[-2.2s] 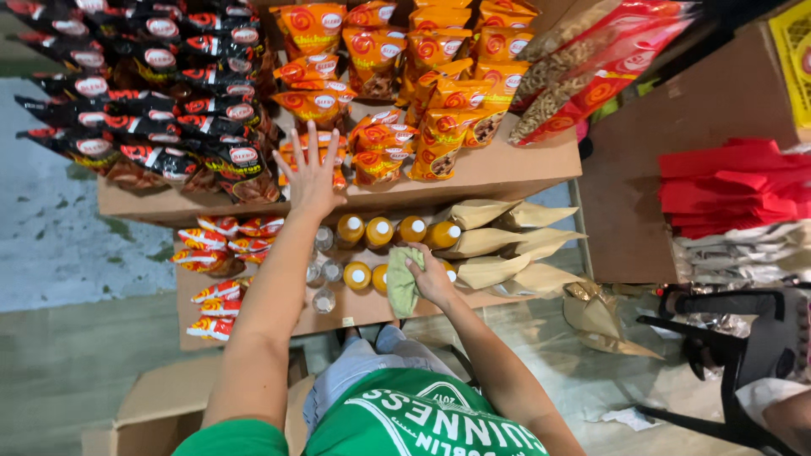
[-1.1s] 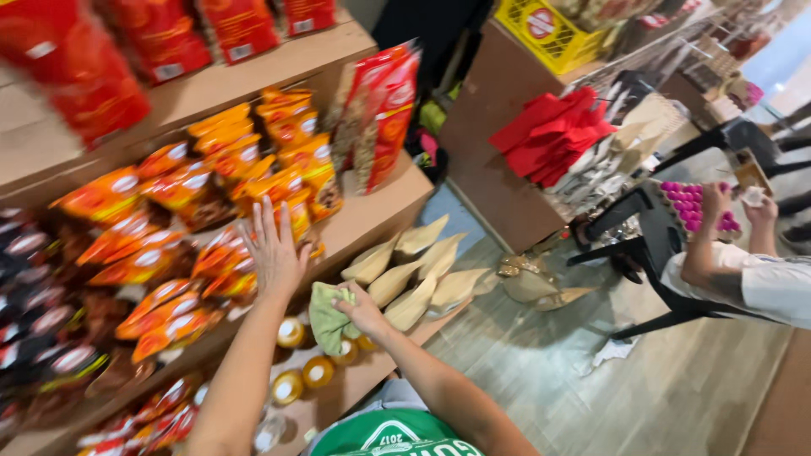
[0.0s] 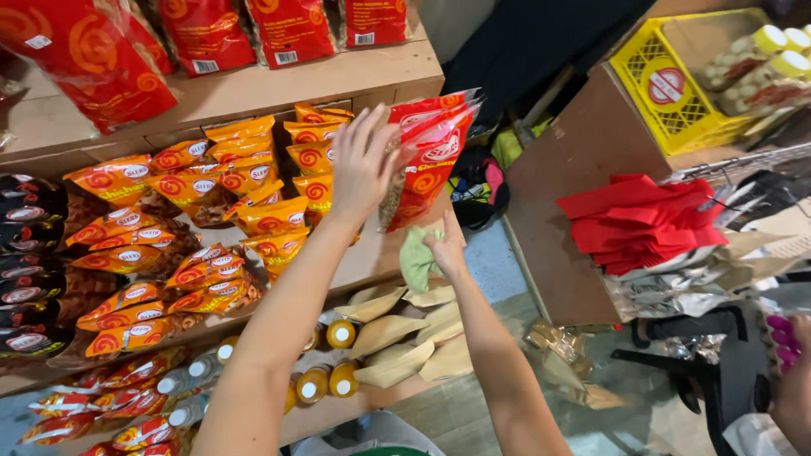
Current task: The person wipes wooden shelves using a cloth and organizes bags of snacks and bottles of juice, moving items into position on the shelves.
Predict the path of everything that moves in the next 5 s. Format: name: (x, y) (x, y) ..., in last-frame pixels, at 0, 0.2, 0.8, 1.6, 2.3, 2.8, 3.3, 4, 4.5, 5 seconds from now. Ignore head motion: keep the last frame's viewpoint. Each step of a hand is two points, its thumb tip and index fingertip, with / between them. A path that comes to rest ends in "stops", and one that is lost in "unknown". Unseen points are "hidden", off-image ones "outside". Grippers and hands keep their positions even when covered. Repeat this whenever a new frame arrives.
light green cloth: (418, 258) (420, 247) (422, 255) (421, 248) (420, 226) (414, 227) (424, 229) (340, 314) (245, 382) (129, 451)
bunch of large red snack bags: (427, 158) (426, 155) (432, 167) (417, 152) (408, 154) stops
left hand: (404, 151)/(403, 126) (428, 164)/(412, 120) (415, 153)/(410, 145) (422, 167)/(410, 123) (394, 286)/(363, 251) (359, 272)/(344, 248) (365, 291)/(357, 272) (321, 317)/(317, 316) (225, 387)/(217, 370) outside/(72, 455)
right hand: (421, 237)/(446, 207) (410, 220)/(438, 187) (424, 234)/(444, 209) (417, 224)/(431, 202) (431, 221)/(441, 198) (397, 259)/(408, 233) (424, 237)/(436, 209) (349, 324)/(343, 307) (307, 385)/(295, 358) (204, 431)/(192, 384)

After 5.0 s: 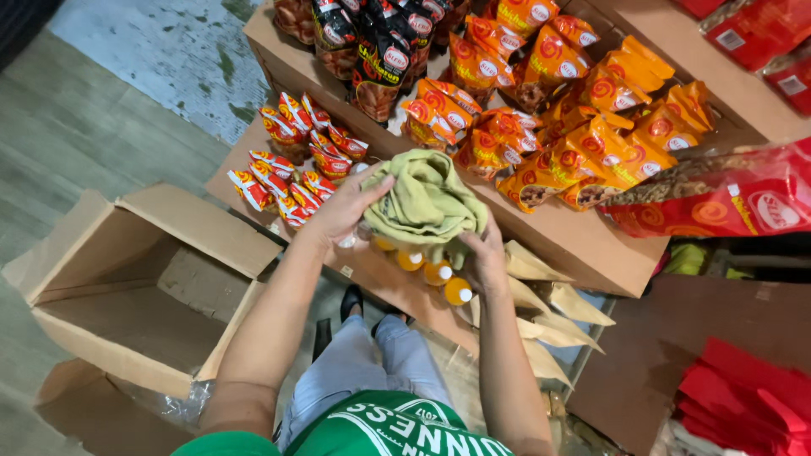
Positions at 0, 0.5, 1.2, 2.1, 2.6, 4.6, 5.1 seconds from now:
light green cloth: (422, 203) (405, 221) (433, 229) (362, 224) (332, 231) (320, 366) (337, 336)
left hand: (403, 192)/(410, 171) (379, 203)/(378, 186) (374, 189)/(382, 173) (259, 211)/(282, 217) (232, 235)/(241, 223) (309, 323)/(294, 311) (339, 352)/(331, 342)
right hand: (457, 239)/(469, 201) (453, 260)/(452, 228) (539, 202)/(510, 191) (464, 221)/(466, 211) (453, 230)/(446, 219) (346, 341)/(346, 342) (352, 344)/(359, 326)

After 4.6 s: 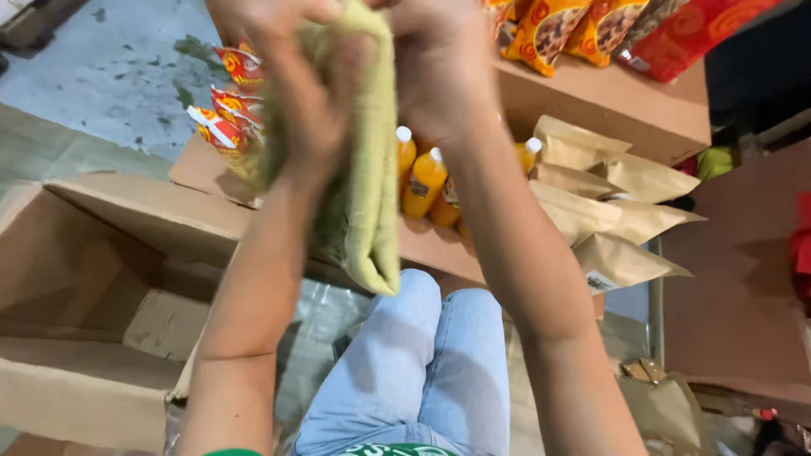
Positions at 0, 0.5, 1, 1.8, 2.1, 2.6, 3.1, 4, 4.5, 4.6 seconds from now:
light green cloth: (355, 152) (368, 135) (392, 195) (389, 232) (411, 236) (428, 240) (429, 243) (443, 244) (495, 267) (498, 266)
left hand: (321, 41)/(294, 25) (381, 95)/(363, 105) (363, 205)/(355, 195) (393, 260)/(395, 233) (412, 263)/(423, 239) (422, 268)/(438, 242) (417, 276)/(433, 248) (433, 260)/(456, 246) (481, 287)/(501, 281) (482, 289)/(503, 280)
right hand: (388, 30)/(390, 19) (392, 186)/(396, 149) (431, 231)/(430, 224) (403, 257)/(383, 235) (426, 263)/(414, 245) (440, 270)/(431, 249) (440, 256)/(434, 252) (464, 252)/(456, 242) (518, 283)/(513, 268) (517, 286)/(511, 269)

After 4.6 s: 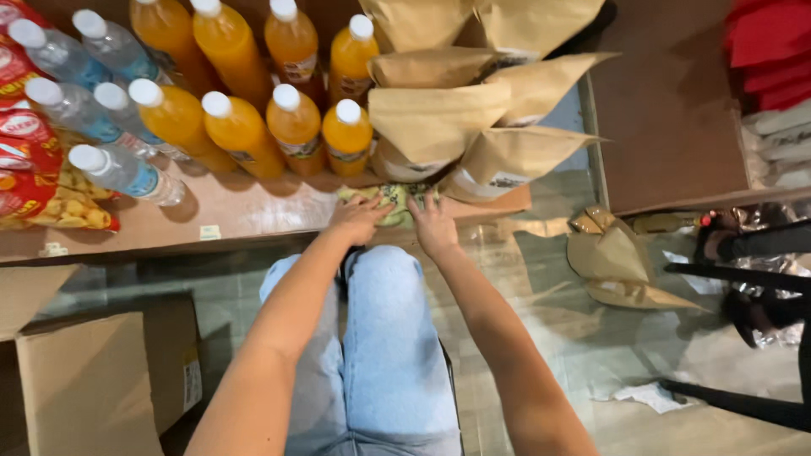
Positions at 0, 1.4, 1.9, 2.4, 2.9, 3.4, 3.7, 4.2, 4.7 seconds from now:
light green cloth: (387, 203) (291, 197) (192, 229) (181, 286) (119, 235) (120, 243) (134, 268) (87, 269) (196, 267)
left hand: (376, 239)/(399, 216) (278, 212)/(246, 187) (260, 242)/(235, 211) (177, 281)/(150, 278) (141, 220)/(103, 199) (114, 216)/(108, 213) (138, 254)/(142, 253) (91, 275)/(44, 278) (198, 294)/(160, 260)
right hand: (416, 218)/(404, 200) (337, 212)/(333, 182) (243, 248)/(231, 230) (253, 242)/(234, 225) (252, 247)/(239, 233) (236, 253)/(226, 242) (230, 257)/(221, 250) (238, 254)/(231, 252) (235, 255)/(229, 253)

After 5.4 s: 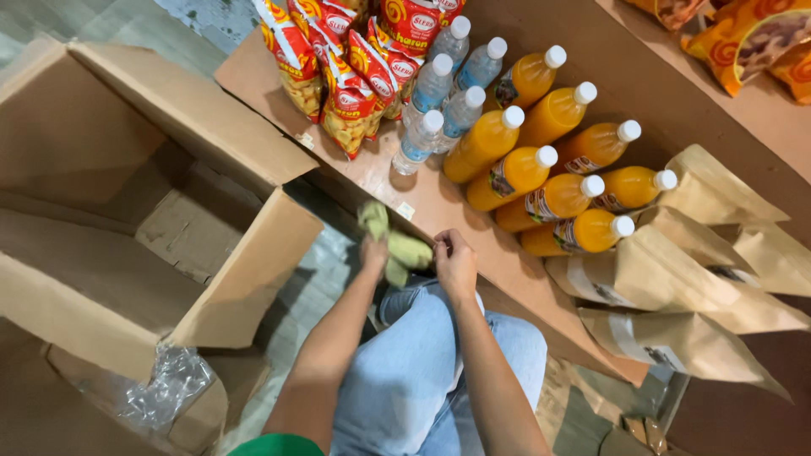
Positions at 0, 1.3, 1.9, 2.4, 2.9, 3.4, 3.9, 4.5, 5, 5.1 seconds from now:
light green cloth: (393, 243) (375, 233) (450, 223) (457, 221) (468, 234) (488, 248) (521, 270) (534, 388) (551, 357) (566, 371)
left hand: (389, 227)/(377, 224) (377, 228)/(363, 223) (435, 250)/(446, 219) (437, 253)/(450, 224) (439, 272)/(464, 241) (454, 273)/(481, 256) (490, 293)/(511, 281) (550, 327)/(555, 308) (573, 334)/(571, 320) (579, 334)/(591, 314)
right hand: (442, 247)/(436, 243) (421, 251)/(421, 243) (446, 251)/(471, 221) (448, 235)/(455, 207) (464, 247)/(460, 240) (498, 259)/(490, 250) (536, 277)/(527, 266) (543, 395)/(544, 382) (577, 356)/(567, 355) (599, 380)/(585, 374)

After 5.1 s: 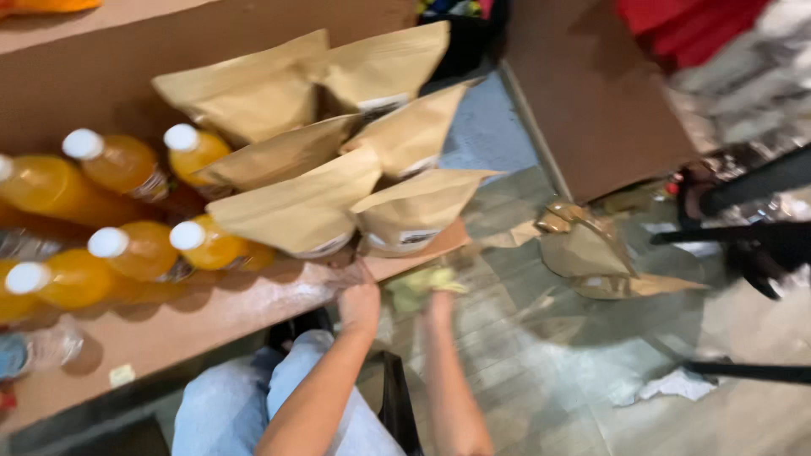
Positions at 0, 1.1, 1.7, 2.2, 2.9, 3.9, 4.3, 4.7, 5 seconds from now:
light green cloth: (421, 288) (471, 351) (408, 273) (239, 293) (179, 336) (159, 339) stops
left hand: (360, 285)/(353, 257) (361, 276)/(357, 254) (147, 378)/(156, 361) (76, 420)/(109, 377) (37, 390)/(32, 410) outside outside outside outside
right hand: (435, 274)/(431, 276) (471, 357)/(469, 350) (402, 303)/(419, 270) (182, 336)/(204, 277) (206, 364)/(185, 352) (216, 363)/(180, 346) (203, 346)/(209, 344) (200, 346)/(221, 362) (201, 359)/(220, 369)

